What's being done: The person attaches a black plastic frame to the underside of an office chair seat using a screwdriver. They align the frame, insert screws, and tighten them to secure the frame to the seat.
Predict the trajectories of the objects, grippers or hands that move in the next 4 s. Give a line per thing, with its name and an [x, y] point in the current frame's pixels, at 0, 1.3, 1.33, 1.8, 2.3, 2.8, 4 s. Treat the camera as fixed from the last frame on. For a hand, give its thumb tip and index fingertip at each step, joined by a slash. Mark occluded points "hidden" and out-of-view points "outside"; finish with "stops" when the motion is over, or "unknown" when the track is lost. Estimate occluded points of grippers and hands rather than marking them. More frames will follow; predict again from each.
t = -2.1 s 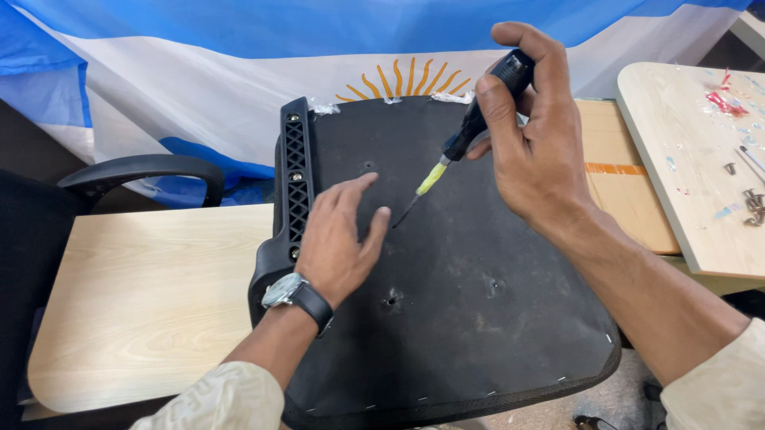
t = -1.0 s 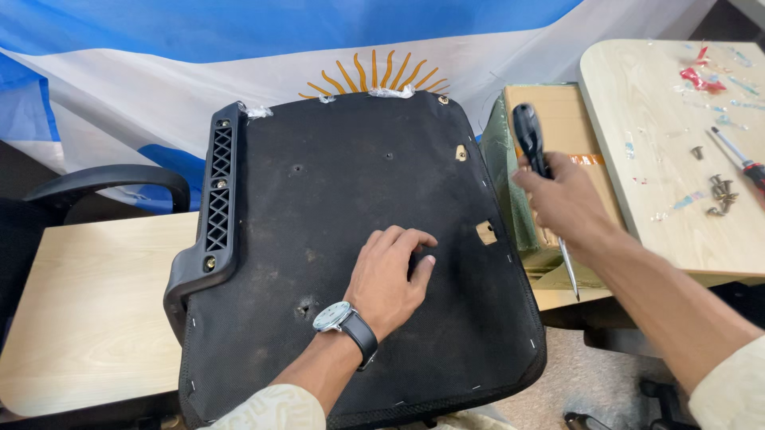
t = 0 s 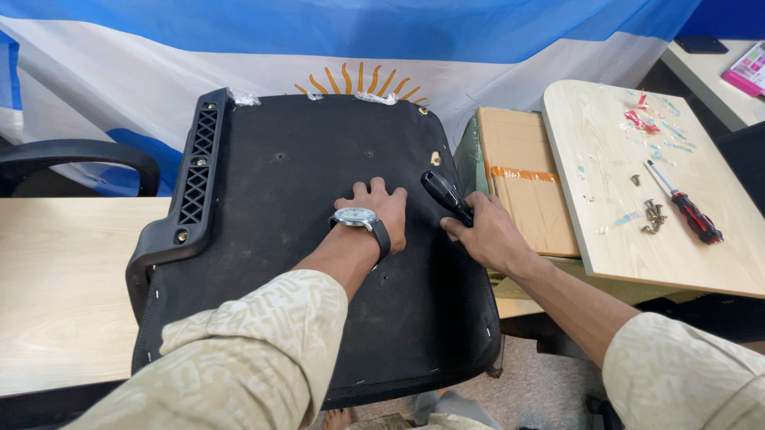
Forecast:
black-handled screwdriver with yellow-taped shaft: [466, 219] [461, 221] [460, 220] [465, 224] [470, 208] [469, 221] [426, 269]
black chair seat with attached armrest: [320, 227] [343, 240] [341, 241] [332, 241] [323, 236] [317, 226] [303, 206]
left hand: [395, 237]/[397, 198] [412, 256]/[400, 192] [412, 253]/[398, 193] [308, 193]/[274, 157] [232, 189]/[174, 210] [237, 163]/[173, 174] [328, 147]/[294, 100]
right hand: [442, 222]/[464, 214] [442, 214]/[443, 208] [442, 214]/[444, 207] [444, 208]/[454, 202] [446, 199]/[461, 203] [443, 213]/[461, 208] [408, 278]/[438, 278]

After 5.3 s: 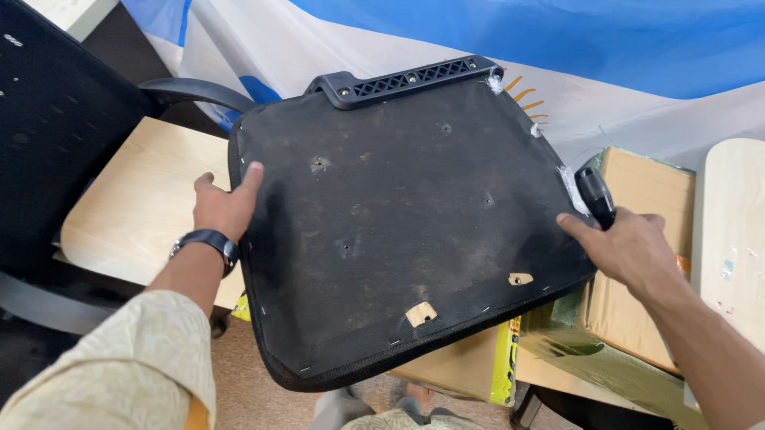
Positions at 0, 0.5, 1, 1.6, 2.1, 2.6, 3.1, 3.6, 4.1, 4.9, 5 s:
black-handled screwdriver with yellow-taped shaft: [608, 223] [588, 244] [563, 190] [551, 282] [523, 280] [539, 189] [492, 173] [365, 244] [321, 395] [385, 377] [388, 378]
black chair seat with attached armrest: [397, 205] [390, 209] [382, 222] [377, 230] [367, 215] [383, 207] [375, 196] [342, 195] [279, 196] [269, 196] [273, 195]
left hand: [259, 170]/[202, 178] [241, 145]/[223, 168] [219, 237]/[218, 255] [234, 167]/[193, 144] [256, 194]/[229, 183] [258, 267]/[217, 250] [225, 279]/[232, 250] [170, 211]/[189, 214] [192, 151]/[223, 177] [144, 215]/[188, 238] [147, 225]/[188, 248]
right hand: [563, 219]/[608, 235] [548, 228]/[575, 243] [534, 179]/[553, 183] [508, 266]/[543, 287] [470, 266]/[497, 285] [501, 184]/[528, 197] [467, 175]/[505, 168] [324, 237]/[376, 248] [311, 324]/[331, 356] [375, 327]/[378, 362] [377, 325]/[380, 356]

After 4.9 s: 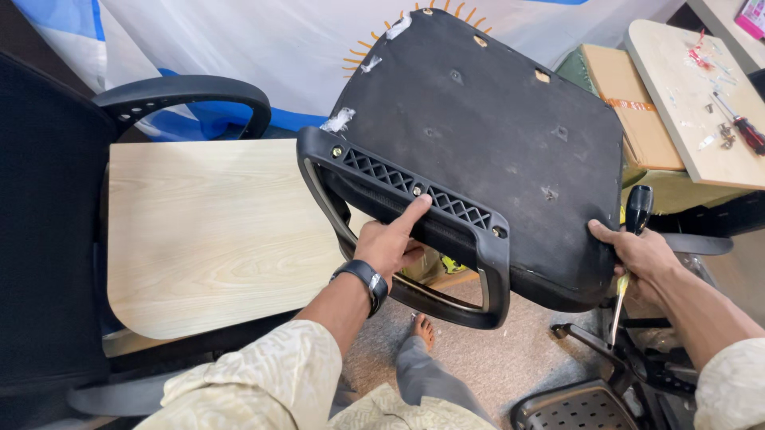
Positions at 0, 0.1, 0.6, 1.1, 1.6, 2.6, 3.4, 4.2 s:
black-handled screwdriver with yellow-taped shaft: [629, 251] [630, 251] [629, 280] [629, 278] [623, 279] [603, 336] [618, 144] [639, 188]
black chair seat with attached armrest: [484, 155] [484, 154] [476, 151] [484, 148] [477, 153] [490, 160] [482, 165] [503, 169]
left hand: [424, 199]/[424, 217] [424, 208]/[418, 227] [317, 110]/[295, 120] [349, 148]/[319, 153] [345, 190]/[329, 213] [361, 133]/[352, 147] [430, 176]/[351, 188] [432, 162]/[392, 148]
right hand: [592, 227]/[611, 247] [592, 225]/[608, 243] [585, 243]/[618, 269] [597, 241]/[616, 265] [593, 241]/[611, 269] [567, 284]/[571, 311] [596, 145]/[614, 156] [609, 163]/[622, 183]

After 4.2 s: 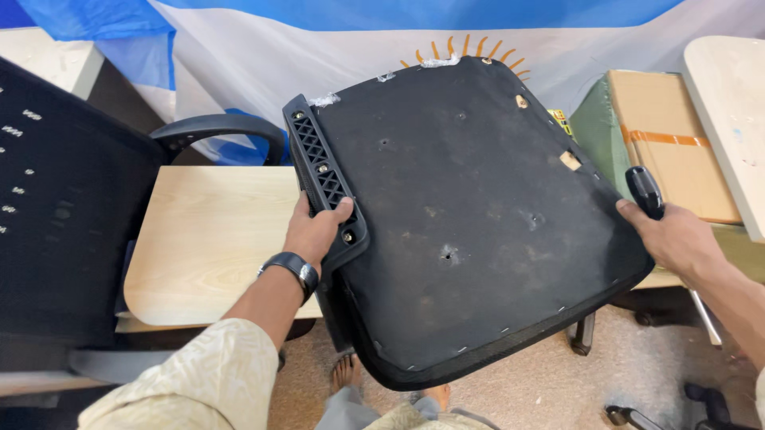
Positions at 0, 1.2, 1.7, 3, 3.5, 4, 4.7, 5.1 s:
black-handled screwdriver with yellow-taped shaft: [667, 239] [596, 225] [602, 197] [606, 250] [598, 159] [627, 218] [638, 254] [623, 240]
black chair seat with attached armrest: [460, 209] [449, 217] [453, 225] [438, 226] [436, 226] [437, 216] [444, 204] [438, 201]
left hand: [349, 203]/[327, 187] [395, 237]/[370, 177] [426, 368]/[427, 239] [312, 322]/[352, 216] [365, 277]/[264, 246] [334, 222]/[271, 169] [338, 174]/[293, 189] [328, 175]/[287, 187]
right hand: [619, 205]/[649, 230] [566, 220]/[592, 218] [549, 183]/[570, 196] [563, 224]/[588, 242] [566, 165]/[586, 164] [589, 223]/[623, 240] [599, 223]/[598, 244] [589, 211]/[588, 231]

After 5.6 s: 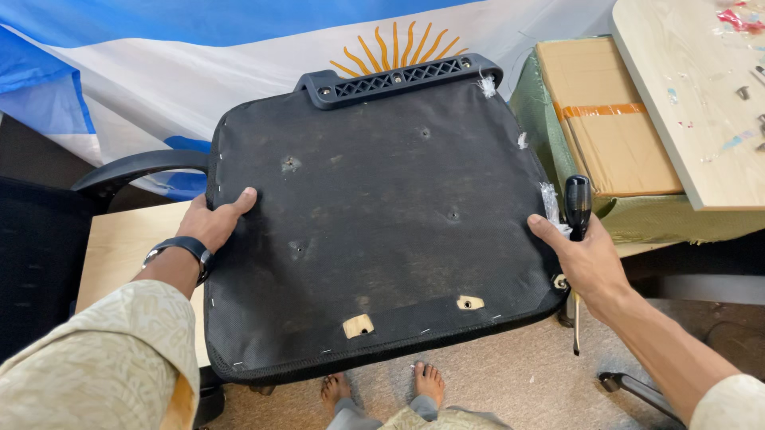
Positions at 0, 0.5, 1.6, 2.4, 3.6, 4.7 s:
black-handled screwdriver with yellow-taped shaft: [576, 251] [598, 206] [566, 176] [569, 188] [587, 232] [574, 203]
black chair seat with attached armrest: [371, 213] [383, 211] [385, 212] [387, 216] [389, 213] [382, 207]
left hand: [254, 192]/[229, 194] [285, 195]/[226, 184] [256, 213]/[214, 234] [260, 221]/[238, 242] [258, 321]/[276, 344] [272, 330]/[285, 339]
right hand: [534, 225]/[556, 233] [570, 181]/[580, 208] [542, 159]/[543, 191] [522, 181]/[543, 196] [546, 216]/[581, 245] [528, 200]/[554, 207]

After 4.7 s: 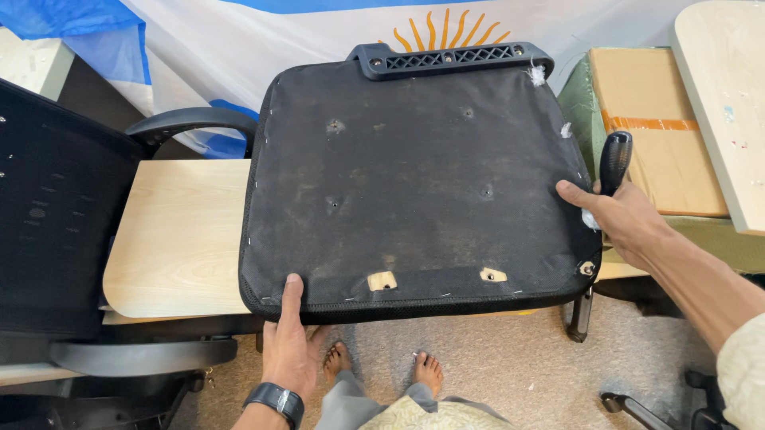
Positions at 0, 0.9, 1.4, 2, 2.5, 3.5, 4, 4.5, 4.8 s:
black-handled screwdriver with yellow-taped shaft: [607, 197] [599, 213] [630, 193] [610, 260] [600, 298] outside outside outside outside
black chair seat with attached armrest: [410, 182] [397, 179] [408, 174] [391, 178] [386, 164] [386, 164] [386, 164] [386, 164] hidden
left hand: [294, 279]/[302, 294] [280, 268]/[286, 288] [427, 274]/[396, 197] [443, 335]/[471, 240] [519, 270]/[512, 231] outside outside outside outside
right hand: [560, 189]/[585, 199] [562, 202]/[560, 205] [577, 198]/[613, 224] [570, 247]/[587, 246] [562, 285]/[596, 300] outside outside outside outside

